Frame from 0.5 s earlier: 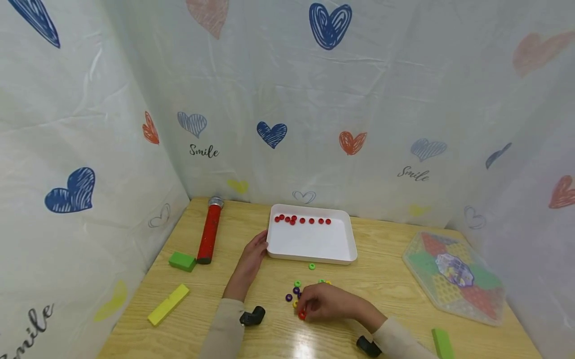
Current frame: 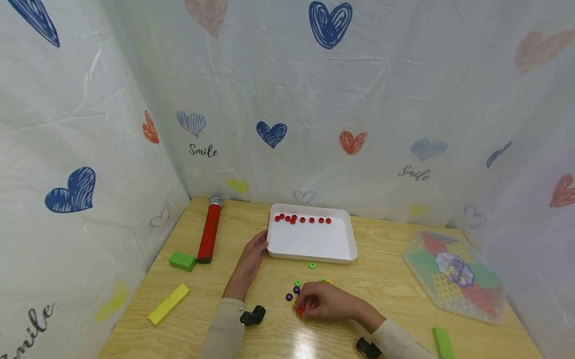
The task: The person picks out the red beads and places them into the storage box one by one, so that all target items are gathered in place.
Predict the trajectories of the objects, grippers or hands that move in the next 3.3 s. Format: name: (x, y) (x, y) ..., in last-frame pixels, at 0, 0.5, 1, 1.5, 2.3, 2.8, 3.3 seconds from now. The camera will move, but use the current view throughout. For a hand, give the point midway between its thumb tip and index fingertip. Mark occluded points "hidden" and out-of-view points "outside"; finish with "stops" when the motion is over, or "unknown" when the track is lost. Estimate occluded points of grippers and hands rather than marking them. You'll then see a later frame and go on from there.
red bead: (300, 310) (306, 279) (306, 239) (306, 218) (300, 224) stops
right hand: (298, 316) (304, 284) (304, 243) (302, 222) (297, 226) stops

